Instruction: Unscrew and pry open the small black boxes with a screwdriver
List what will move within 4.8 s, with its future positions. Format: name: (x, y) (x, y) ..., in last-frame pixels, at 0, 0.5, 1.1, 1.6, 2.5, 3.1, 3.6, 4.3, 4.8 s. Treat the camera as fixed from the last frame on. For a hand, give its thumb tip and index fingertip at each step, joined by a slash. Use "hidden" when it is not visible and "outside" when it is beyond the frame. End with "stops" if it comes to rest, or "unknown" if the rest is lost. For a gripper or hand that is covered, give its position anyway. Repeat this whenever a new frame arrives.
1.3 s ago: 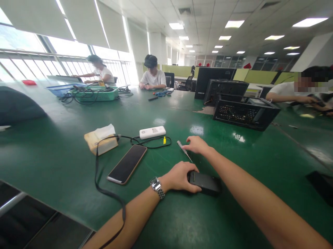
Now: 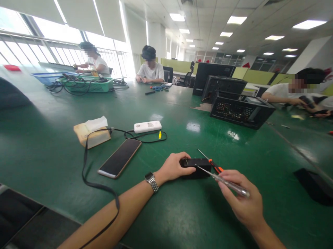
small black box: (196, 167) (200, 171) (200, 172) (200, 173) (199, 172) (200, 174) (200, 176) (201, 178) (276, 165)
clear-handled screwdriver: (226, 183) (226, 193) (213, 198) (207, 194) (186, 218) stops
flat black box lid: (197, 163) (200, 166) (201, 168) (203, 171) (208, 189) (217, 184) (208, 170) (202, 173) hidden
left hand: (195, 169)/(191, 163) (196, 176)/(193, 164) (197, 181)/(194, 167) (197, 181)/(193, 168) (197, 182)/(195, 166) (199, 185)/(198, 167) (204, 191)/(205, 165) (200, 190)/(200, 157) (197, 182)/(196, 159)
right hand: (221, 185)/(222, 182) (219, 191)/(219, 194) (210, 202)/(202, 184) (205, 200)/(196, 188) (218, 197)/(211, 184) (221, 192)/(223, 193) (211, 180)/(205, 166) (203, 181)/(195, 170) (275, 162)/(277, 157)

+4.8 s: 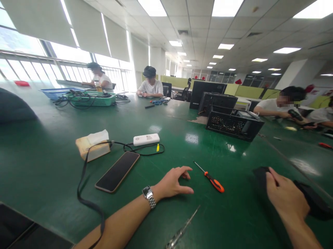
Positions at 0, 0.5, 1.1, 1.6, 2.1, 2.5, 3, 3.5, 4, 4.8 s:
small black box: (264, 177) (265, 179) (264, 181) (266, 166) stops
small black box: (316, 202) (316, 202) (316, 202) (288, 192) (266, 183) (197, 185) (195, 181) (193, 179) (194, 179) (197, 185)
orange-handled screwdriver: (211, 180) (211, 180) (211, 180) (211, 180) (211, 180) (211, 180) (233, 177) (236, 175) (233, 178) (215, 163)
left hand: (194, 196)/(193, 171) (194, 196)/(193, 173) (194, 197)/(193, 173) (194, 197)/(193, 173) (195, 197)/(193, 173) (195, 195)/(194, 172) (192, 188)/(191, 175) (191, 186)/(191, 173) (193, 187)/(192, 174) (196, 195)/(196, 174)
right hand: (268, 174)/(270, 169) (262, 176)/(272, 174) (263, 177)/(274, 183) unknown

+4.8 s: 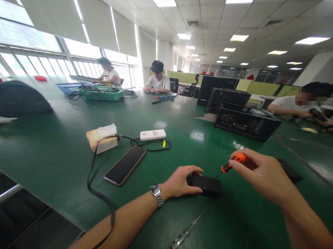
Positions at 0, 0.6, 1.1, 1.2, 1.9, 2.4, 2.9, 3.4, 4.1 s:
small black box: (206, 185) (206, 185) (206, 185) (206, 185) (205, 185) (198, 174) (196, 172) (201, 176) (202, 180)
clear-handled screwdriver: (187, 230) (187, 230) (187, 230) (187, 230) (187, 230) (187, 230) (175, 238) (248, 179) (246, 184)
orange-handled screwdriver: (230, 165) (225, 171) (226, 175) (228, 178) (234, 180) (232, 187) (236, 181) stops
flat black box lid: (207, 183) (207, 182) (207, 182) (207, 182) (206, 182) (199, 171) (197, 169) (202, 172) (203, 176)
left hand: (203, 194)/(203, 173) (202, 194)/(203, 174) (203, 194)/(203, 173) (202, 194)/(203, 173) (202, 193)/(204, 174) (195, 177)/(192, 168) (194, 175)/(191, 166) (195, 179)/(195, 168) (196, 182)/(197, 171)
right hand: (230, 162)/(232, 163) (225, 165)/(230, 169) (229, 173)/(230, 176) (233, 176)/(228, 174) (242, 177)/(235, 171) (237, 193)/(238, 190) (180, 246)/(174, 234) (260, 178)/(262, 171) (259, 184)/(263, 185)

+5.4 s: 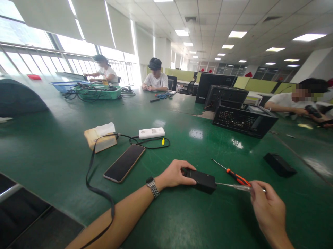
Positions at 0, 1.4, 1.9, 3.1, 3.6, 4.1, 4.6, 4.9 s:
clear-handled screwdriver: (240, 187) (238, 189) (240, 192) (231, 194) (230, 191) stops
left hand: (196, 184)/(196, 172) (197, 186)/(197, 173) (198, 186)/(198, 173) (201, 189)/(201, 175) stops
right hand: (251, 182)/(248, 184) (253, 183)/(253, 191) (256, 192)/(255, 195) (239, 189)/(236, 193) (240, 188)/(237, 191) (238, 188)/(235, 197) stops

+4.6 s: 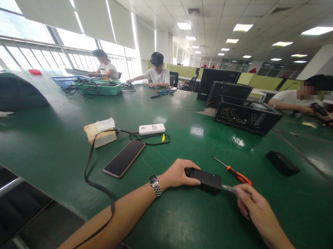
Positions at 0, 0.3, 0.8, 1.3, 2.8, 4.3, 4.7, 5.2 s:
clear-handled screwdriver: (231, 189) (232, 189) (229, 188) (228, 192) (229, 193) (230, 198) (229, 197) (229, 195)
flat black box lid: (207, 177) (207, 178) (210, 182) (209, 184) (210, 183) (209, 183) (209, 182) (208, 180)
left hand: (201, 185)/(201, 172) (201, 186)/(201, 172) (203, 190)/(204, 175) stops
right hand: (237, 188)/(236, 194) (237, 186)/(236, 193) (228, 185)/(230, 196) (230, 191)/(227, 191) (229, 190)/(234, 204) (229, 191)/(240, 210) (231, 193)/(238, 213) (232, 191)/(238, 211)

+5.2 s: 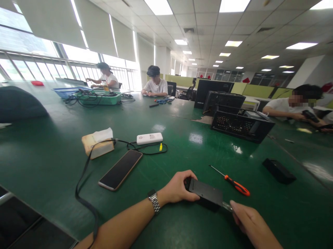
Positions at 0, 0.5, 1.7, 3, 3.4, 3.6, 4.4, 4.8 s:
clear-handled screwdriver: (228, 207) (228, 204) (231, 204) (232, 204) (227, 202) (227, 202) (220, 203) (220, 198)
flat black box lid: (206, 191) (207, 191) (206, 192) (204, 190) (205, 190) (205, 191) (208, 183) (208, 183)
left hand: (199, 201)/(197, 185) (199, 201)/(197, 185) (199, 202)/(201, 186) (199, 197)/(199, 186) (200, 199)/(200, 187) (200, 200)/(200, 188) (199, 204)/(201, 190) (200, 204)/(202, 189)
right hand: (231, 202)/(238, 225) (230, 205)/(229, 216) (229, 204)/(224, 200) (239, 203)/(232, 204) (228, 200)/(223, 202) (229, 197)/(224, 206) (222, 213)/(222, 219) (225, 212)/(228, 222)

